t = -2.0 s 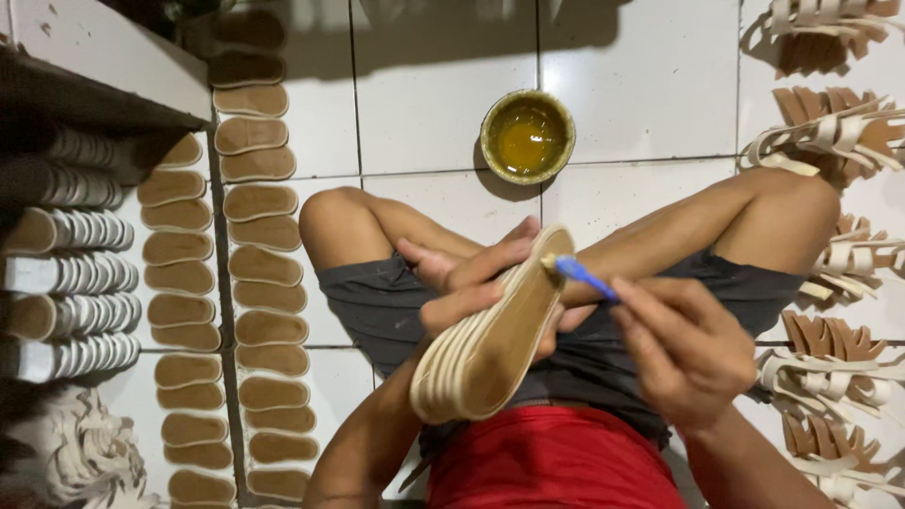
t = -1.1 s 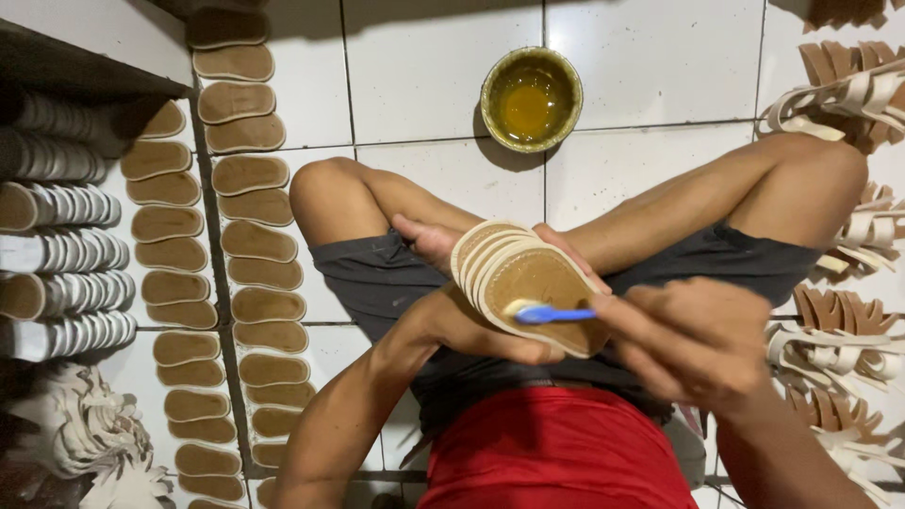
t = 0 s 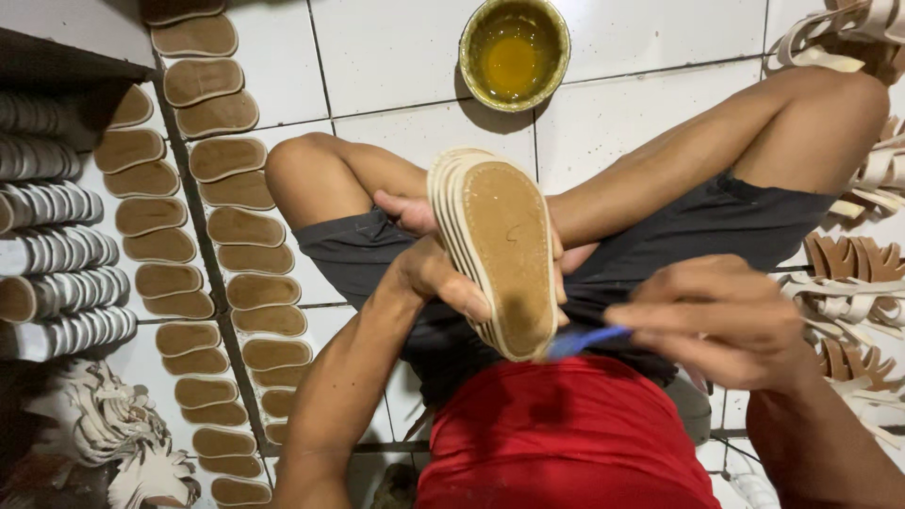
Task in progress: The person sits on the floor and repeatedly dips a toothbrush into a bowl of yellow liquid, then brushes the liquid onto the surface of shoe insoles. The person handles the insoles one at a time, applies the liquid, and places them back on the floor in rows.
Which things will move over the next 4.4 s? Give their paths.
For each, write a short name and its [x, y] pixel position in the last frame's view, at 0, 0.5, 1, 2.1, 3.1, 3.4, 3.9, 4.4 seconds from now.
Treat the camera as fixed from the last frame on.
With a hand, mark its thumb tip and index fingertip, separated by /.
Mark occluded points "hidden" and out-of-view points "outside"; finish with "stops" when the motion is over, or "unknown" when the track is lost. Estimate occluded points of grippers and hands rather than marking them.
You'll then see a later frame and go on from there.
blue toothbrush: [587, 339] [622, 265] hidden [382, 242] [554, 153] [495, 97] [538, 44] [623, 144]
stack of tan insoles: [495, 254] [417, 260] outside [353, 375] [549, 265] [484, 263] [402, 204] [460, 233]
left hand: [413, 241]/[400, 232] [410, 312]/[457, 232] outside [349, 394]/[374, 380] [506, 307]/[556, 263] [484, 298]/[512, 242] [424, 238]/[435, 166] [436, 278]/[499, 179]
right hand: [630, 329]/[612, 301] [665, 283]/[652, 255] [420, 222]/[414, 207] [390, 269]/[371, 231] [561, 210]/[538, 182] [522, 122]/[509, 107] [568, 63]/[561, 46] [686, 158]/[684, 121]

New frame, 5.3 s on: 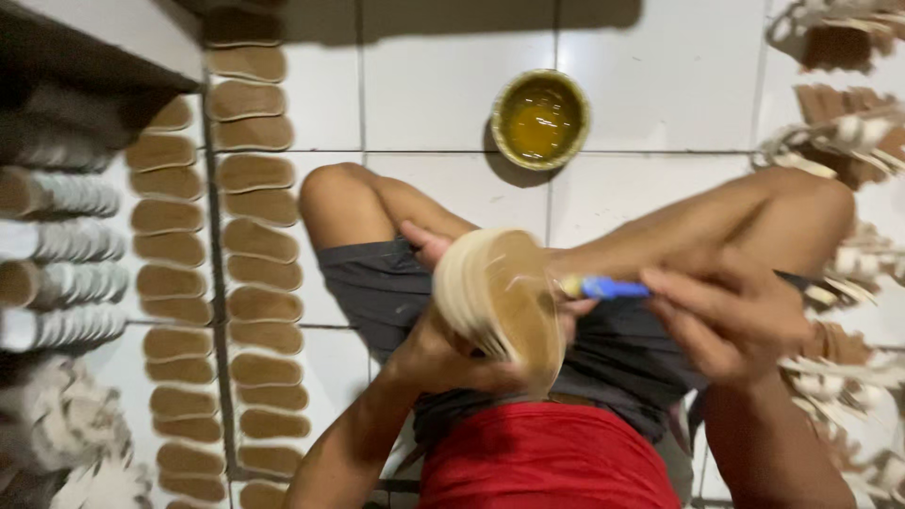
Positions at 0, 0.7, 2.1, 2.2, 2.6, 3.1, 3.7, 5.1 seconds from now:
blue toothbrush: [608, 288] [554, 302] [552, 328] [569, 319] [570, 323] [573, 316] [638, 295] [467, 237]
stack of tan insoles: [502, 308] [518, 309] [537, 324] [531, 323] [528, 332] [536, 325] [481, 315] [329, 292]
left hand: [532, 379]/[541, 256] [566, 327]/[506, 270] [519, 378]/[559, 345] [521, 382]/[564, 347] [530, 368]/[566, 339] [428, 283]/[443, 272] [483, 294]/[473, 224] [350, 329]/[354, 298]
right hand: [649, 280]/[651, 255] [600, 325]/[603, 299] [616, 324]/[605, 304] [624, 321]/[606, 300] [627, 322]/[611, 306] [630, 322]/[623, 302] [677, 322]/[685, 295] [503, 262]/[487, 236]

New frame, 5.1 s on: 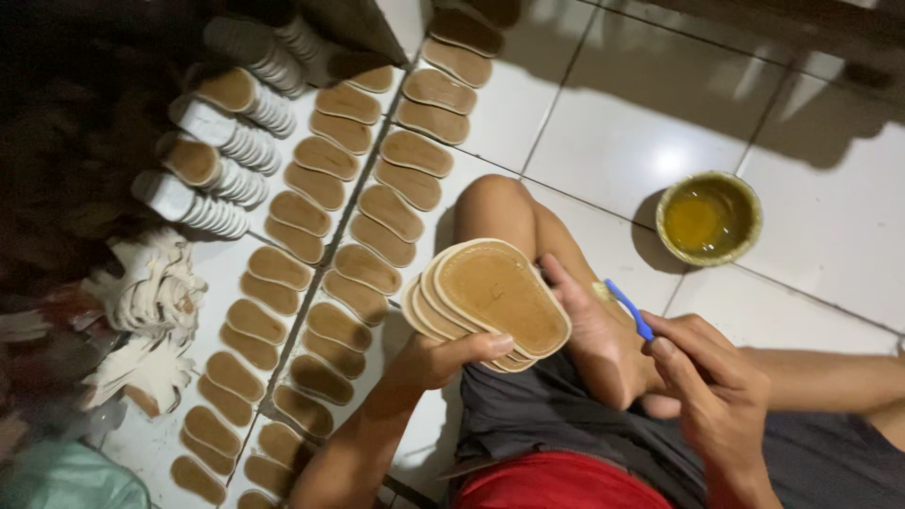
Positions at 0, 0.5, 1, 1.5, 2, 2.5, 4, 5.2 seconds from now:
blue toothbrush: [629, 308] [668, 270] [693, 265] [641, 268] [742, 257] [802, 282] [731, 286] [705, 239]
stack of tan insoles: [488, 303] [229, 97] [242, 60] [572, 308] [685, 315] [724, 362] [701, 378] [770, 398]
left hand: [495, 345]/[508, 318] [248, 95]/[230, 78] [222, 25]/[217, 23] [571, 348]/[599, 323] [681, 361]/[665, 336] [684, 393]/[735, 402] [683, 410]/[725, 388] [752, 460]/[756, 353]
right hand: [659, 348]/[651, 317] [691, 305]/[680, 288] [716, 299]/[707, 283] [640, 297]/[648, 261] [714, 282]/[710, 261] [766, 300]/[751, 292] [719, 313]/[706, 311] [716, 238]/[691, 253]

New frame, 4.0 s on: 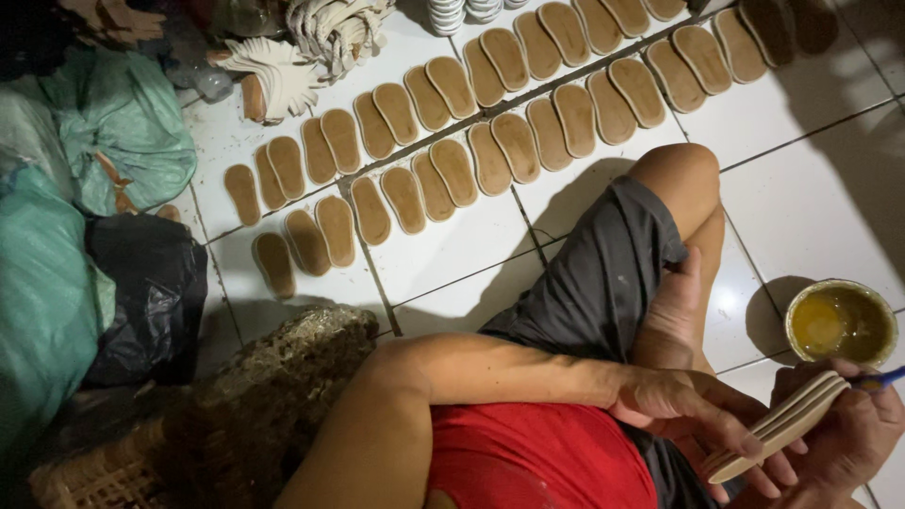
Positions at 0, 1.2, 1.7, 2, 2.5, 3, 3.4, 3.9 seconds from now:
blue toothbrush: [882, 378] [865, 337] [894, 332] outside [896, 367] [900, 351] [896, 356] [886, 351]
stack of tan insoles: [778, 427] [812, 485] [823, 486] [800, 374] [617, 46] [546, 93] [498, 86] [422, 149]
left hand: [750, 435]/[789, 449] outside/[824, 449] outside/[809, 439] [773, 412]/[803, 374] [624, 47]/[640, 60] [553, 87]/[570, 125] [499, 80]/[529, 118] [424, 147]/[432, 157]
right hand: [844, 392]/[834, 382] [878, 341]/[837, 340] [882, 339]/[857, 326] [882, 356]/[860, 340] [861, 374]/[847, 365] [867, 361]/[847, 352] [863, 366]/[844, 353] [853, 361]/[829, 353]

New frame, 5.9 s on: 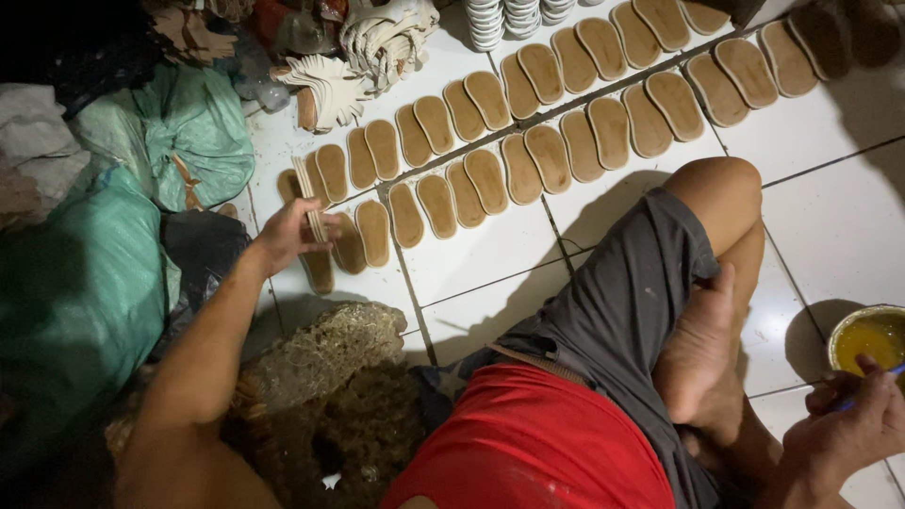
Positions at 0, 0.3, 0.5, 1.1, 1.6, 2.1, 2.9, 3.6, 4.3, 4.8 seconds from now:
blue toothbrush: [880, 379] [734, 269] [648, 259] [754, 294] [774, 301] [773, 308] [856, 376] outside outside [899, 386]
stack of tan insoles: [310, 201] [494, 231] [563, 308] [651, 303] [667, 303] [669, 305] [734, 369] [777, 426] [743, 294] [779, 283]
single tan insole: [373, 232] [373, 232] [373, 232] [375, 235] [376, 238] [420, 266] [450, 306] stops
left hand: [316, 199]/[327, 203] [479, 246]/[504, 251] [543, 311]/[573, 329] [391, 221]/[339, 194] [399, 233]/[350, 206] [442, 260]/[410, 215] [729, 379]/[702, 380] [757, 422]/[790, 438] [727, 326]/[776, 318] [766, 316]/[814, 296]
right hand: [887, 378]/[858, 367] [682, 293]/[697, 260] [606, 280]/[610, 244] [705, 298]/[704, 285] [724, 301]/[726, 288] [728, 307]/[727, 298] [791, 364]/[801, 349] [825, 394]/[826, 370] [898, 417]/[893, 401] [903, 417]/outside

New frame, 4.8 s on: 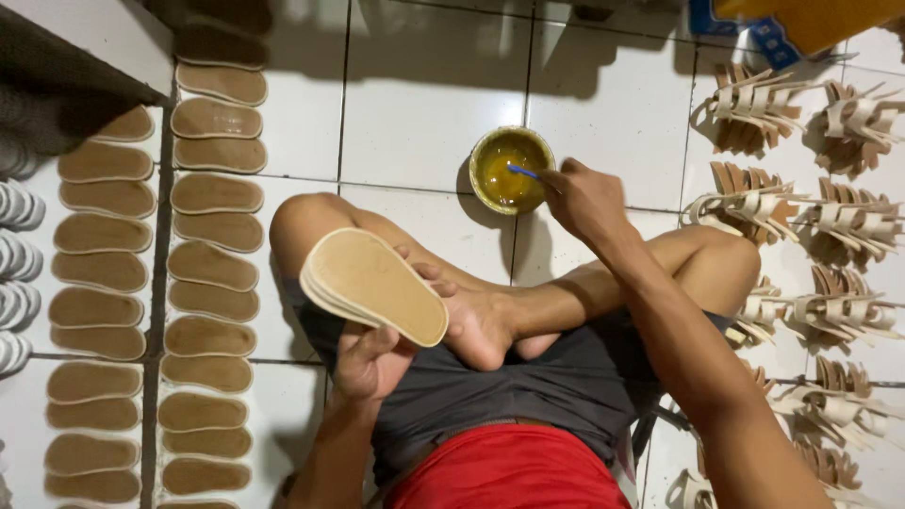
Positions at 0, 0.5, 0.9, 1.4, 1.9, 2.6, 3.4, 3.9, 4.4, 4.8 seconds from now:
blue toothbrush: [526, 173] [684, 239] [551, 324] [586, 330] [505, 390] [505, 383] [540, 369] [534, 358] [539, 345] [604, 362]
stack of tan insoles: [373, 287] [486, 312] [524, 349] [524, 385] [498, 344] [513, 348] [512, 363] [521, 389] [526, 376] [496, 325]
left hand: [392, 329]/[405, 251] [455, 352]/[492, 266] [501, 392]/[549, 327] [522, 442]/[551, 351] [538, 340]/[479, 309] [537, 385]/[531, 319] [414, 298]/[509, 362] [423, 386]/[550, 391] [460, 392]/[554, 360] [505, 379]/[548, 301]
right hand: [548, 186]/[543, 178] [731, 269]/[729, 245] [605, 330]/[597, 306] [623, 325]/[626, 304] [568, 365]/[570, 347] [575, 377]/[567, 355] [588, 368]/[575, 345] [586, 359]/[578, 339] [585, 361]/[580, 339] [629, 372]/[624, 346]

